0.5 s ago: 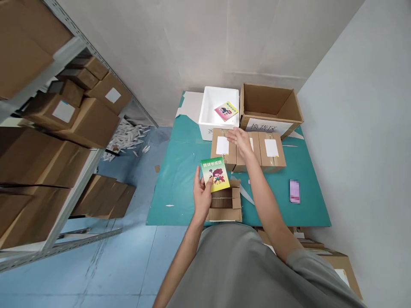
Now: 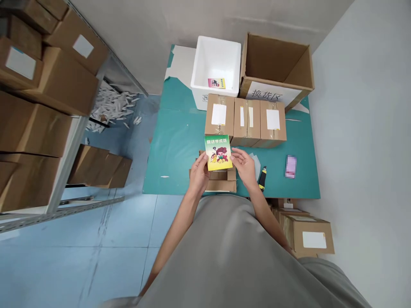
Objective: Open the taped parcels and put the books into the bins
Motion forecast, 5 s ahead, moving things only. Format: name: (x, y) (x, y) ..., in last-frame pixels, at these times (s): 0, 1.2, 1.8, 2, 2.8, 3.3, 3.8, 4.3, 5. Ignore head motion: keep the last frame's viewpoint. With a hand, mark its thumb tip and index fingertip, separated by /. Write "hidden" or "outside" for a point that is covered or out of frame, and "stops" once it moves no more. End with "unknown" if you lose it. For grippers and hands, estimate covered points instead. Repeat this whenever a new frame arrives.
green and yellow book: (218, 153) (217, 147) (227, 152) (227, 157) (224, 164) (225, 152) (233, 158) (227, 169) (215, 82)
left hand: (209, 154)/(211, 150) (226, 163)/(222, 156) (222, 157)/(219, 151) (223, 160)/(221, 159) (218, 166)/(215, 159) (216, 158)/(214, 159) (251, 178)/(248, 162) (228, 175)/(226, 169) (209, 156)/(208, 151)
right hand: (230, 156)/(229, 150) (236, 158)/(235, 150) (240, 158)/(235, 154) (239, 159)/(237, 157) (240, 164)/(235, 161) (244, 157)/(233, 168) unknown

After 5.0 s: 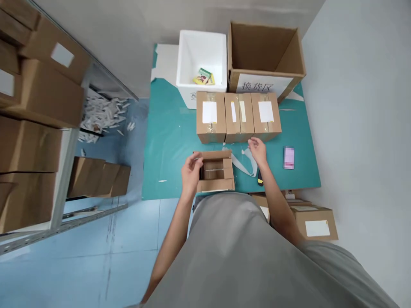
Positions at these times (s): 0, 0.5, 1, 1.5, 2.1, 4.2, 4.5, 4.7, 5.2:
white foam wrapping strips: (248, 163) (240, 162) (201, 177) (218, 187) (211, 179) (169, 164) (164, 161) (162, 157) (162, 157)
left hand: (201, 157)/(200, 152) (214, 171)/(211, 165) (197, 169)/(188, 159) (212, 187)/(213, 187) (207, 180)/(210, 170) (179, 163)/(174, 156) (186, 162)/(170, 155) (202, 173)/(195, 161) unknown
right hand: (246, 138)/(249, 136) (248, 168)/(245, 164) (218, 189)/(214, 175) (230, 176)/(229, 175) (224, 170)/(223, 170) (220, 168)/(221, 164) (229, 172)/(235, 164) (224, 180)/(236, 166) (238, 166)/(237, 173)

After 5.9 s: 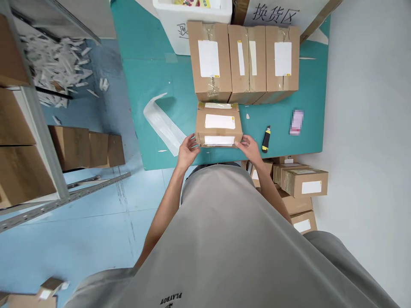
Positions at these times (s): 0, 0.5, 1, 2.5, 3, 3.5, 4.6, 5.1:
small opened cardboard box: (219, 126) (215, 127) (216, 127) (214, 125) (219, 128) (226, 135) (136, 143) (133, 170)
left hand: (202, 147)/(196, 135) (202, 142)/(195, 137) (208, 148)/(201, 141) (200, 137)/(190, 132) (212, 142)/(194, 130) (215, 157)/(216, 149) (127, 181)/(125, 182) (115, 193)/(112, 193)
right hand: (234, 142)/(237, 135) (232, 135)/(235, 135) (235, 138)/(233, 145) (231, 149)/(229, 136) (235, 149)/(234, 140) (254, 148)/(253, 146) (167, 151)/(173, 149) (139, 164)/(151, 161)

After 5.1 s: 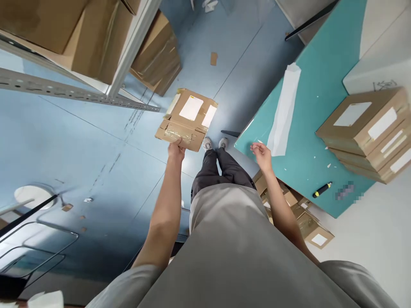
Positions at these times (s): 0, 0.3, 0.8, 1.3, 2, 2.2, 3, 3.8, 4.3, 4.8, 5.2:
small opened cardboard box: (187, 119) (182, 114) (187, 105) stops
white foam wrapping strips: (284, 111) (284, 111) (282, 106) (255, 120) (241, 129) (252, 131) (216, 130) (228, 140) (211, 117) (233, 70) (305, 132)
left hand: (181, 138)/(177, 135) (176, 125)/(175, 123) (200, 133)/(196, 133) (250, 138)/(244, 135) (247, 129)/(242, 126) (255, 128)/(251, 126) (223, 130)/(215, 113) (224, 140)/(227, 135) (211, 107)/(208, 97) (245, 100)/(243, 76) (295, 155)/(289, 147)
right hand: (253, 143)/(252, 144) (257, 138)/(256, 138) (273, 140)/(277, 138) (240, 145)/(239, 145) (244, 149)/(241, 145) (248, 152)/(245, 148) (231, 145)/(226, 138) (227, 143)/(223, 136) (249, 156)/(246, 151) (273, 184)/(271, 180) (298, 186)/(296, 181)

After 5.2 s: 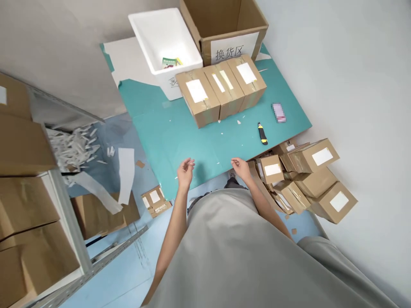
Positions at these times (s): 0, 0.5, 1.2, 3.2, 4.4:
white foam wrapping strips: (125, 176) (153, 163) hidden hidden hidden
taped cardboard parcel with white labels: (247, 78) (247, 78) (249, 75) (209, 149) (209, 150)
left hand: (192, 160)/(190, 158) (222, 144)/(218, 144) (231, 134)/(227, 133) (194, 168)/(192, 165) (186, 162)/(185, 162)
right hand: (232, 162)/(229, 161) (246, 124)/(250, 118) (242, 96)/(255, 80) (231, 154)/(228, 150) (232, 142)/(231, 143)

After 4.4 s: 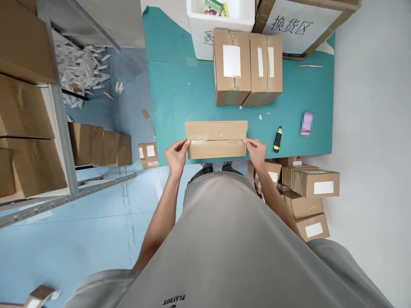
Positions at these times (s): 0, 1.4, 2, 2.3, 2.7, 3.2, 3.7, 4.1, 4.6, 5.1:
taped cardboard parcel with white labels: (216, 139) (214, 140) (213, 136) (208, 140) (208, 140) (233, 132) (230, 130) (206, 136) (172, 136) (180, 136)
left hand: (189, 141)/(188, 140) (190, 144)/(193, 146) (192, 155)/(192, 153) (182, 141)/(181, 138) (183, 139)/(182, 138) (251, 154)/(247, 136) (237, 148)/(228, 130) (189, 139)/(186, 138) unknown
right hand: (243, 140)/(242, 139) (239, 141)/(235, 146) (237, 153)/(236, 154) (237, 140)/(236, 141) (234, 136)/(233, 138) (258, 132)/(253, 138) unknown

